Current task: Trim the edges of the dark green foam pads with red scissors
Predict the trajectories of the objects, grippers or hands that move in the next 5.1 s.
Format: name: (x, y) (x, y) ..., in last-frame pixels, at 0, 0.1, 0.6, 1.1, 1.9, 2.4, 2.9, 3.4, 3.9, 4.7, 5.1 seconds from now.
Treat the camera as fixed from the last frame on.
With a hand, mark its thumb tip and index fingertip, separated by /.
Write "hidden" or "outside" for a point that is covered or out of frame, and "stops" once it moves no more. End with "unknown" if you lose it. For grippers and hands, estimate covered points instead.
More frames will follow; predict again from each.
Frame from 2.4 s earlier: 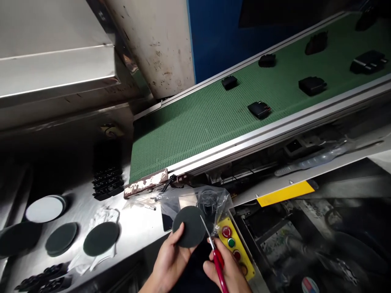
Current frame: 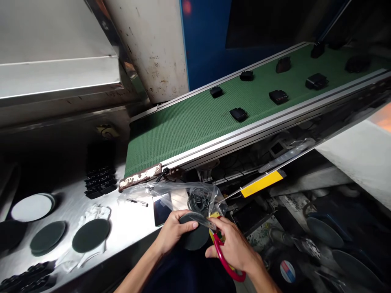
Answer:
red-handled scissors: (216, 238) (216, 236) (215, 231) (215, 230) (214, 225) stops
right hand: (206, 254)/(208, 220) (205, 252)/(207, 222) (204, 247)/(206, 215) (205, 245)/(211, 229) (207, 243)/(213, 230) (206, 245)/(213, 229) (204, 246)/(210, 228) (206, 246)/(211, 228) (205, 243)/(209, 225) (209, 246)/(215, 227) (208, 250)/(212, 228)

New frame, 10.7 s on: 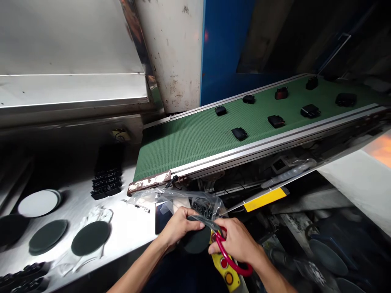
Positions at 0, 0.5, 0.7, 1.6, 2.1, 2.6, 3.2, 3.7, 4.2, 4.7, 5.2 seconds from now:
right hand: (210, 254)/(218, 240) (210, 252)/(216, 240) (211, 254)/(214, 233) (207, 250)/(216, 239) (210, 250)/(217, 240) (209, 256)/(213, 235) stops

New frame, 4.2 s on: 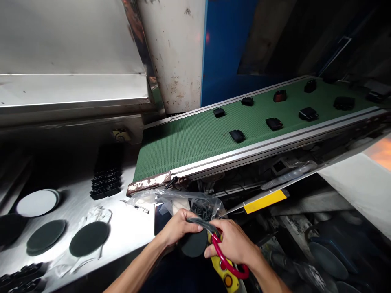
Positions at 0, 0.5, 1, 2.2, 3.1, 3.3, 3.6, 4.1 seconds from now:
dark green round foam pad: (192, 238) (190, 238) (191, 236) (193, 242) (190, 235) (188, 228) (190, 235) (203, 231)
red-handled scissors: (216, 238) (214, 237) (215, 237) (260, 245) (233, 233) (219, 234) (214, 227) (224, 216)
left hand: (204, 228)/(200, 231) (201, 228)/(198, 229) (203, 226)/(199, 228) (189, 244)/(199, 231) (188, 218)/(189, 216) (187, 215)/(189, 211) (190, 218)/(192, 214) (203, 219)/(203, 220)
right hand: (207, 259)/(214, 240) (204, 255)/(215, 241) (206, 251)/(214, 240) (250, 247)/(241, 230) (217, 238)/(222, 214) (209, 242)/(213, 220) (213, 226)/(206, 218) (223, 213)/(217, 206)

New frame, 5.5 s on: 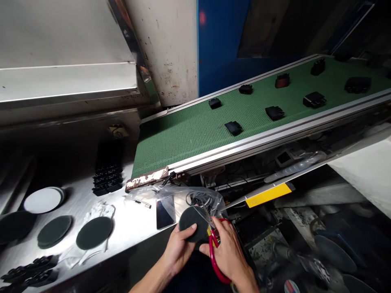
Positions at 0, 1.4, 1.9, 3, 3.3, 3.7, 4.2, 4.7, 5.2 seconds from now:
dark green round foam pad: (194, 225) (193, 229) (193, 232) (194, 234) (192, 232) (191, 234) (191, 235) (191, 233) (195, 232)
left hand: (198, 225)/(194, 210) (195, 222)/(196, 218) (196, 226)/(196, 221) (198, 226)/(201, 222) (197, 225)/(200, 219) (197, 224)/(200, 217) (198, 226)/(197, 218) (197, 222)/(198, 214) (199, 222)/(201, 219)
right hand: (205, 248)/(213, 217) (208, 251)/(211, 225) (207, 249)/(211, 222) (209, 253)/(212, 220) (207, 249)/(210, 221) (207, 251)/(210, 221) (207, 252)/(210, 219) (209, 248)/(210, 221) (210, 243)/(212, 218)

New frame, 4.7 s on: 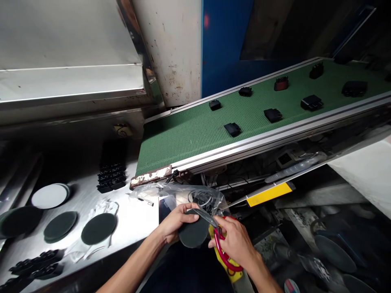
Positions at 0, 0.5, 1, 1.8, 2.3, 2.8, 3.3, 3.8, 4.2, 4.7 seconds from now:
right hand: (210, 244)/(212, 218) (212, 240)/(214, 215) (210, 243)/(213, 222) (211, 235)/(213, 216) (209, 242)/(213, 216) (211, 240)/(214, 214) (208, 243)/(213, 213) (207, 247)/(212, 215) (206, 244)/(214, 210) (208, 247)/(212, 215)

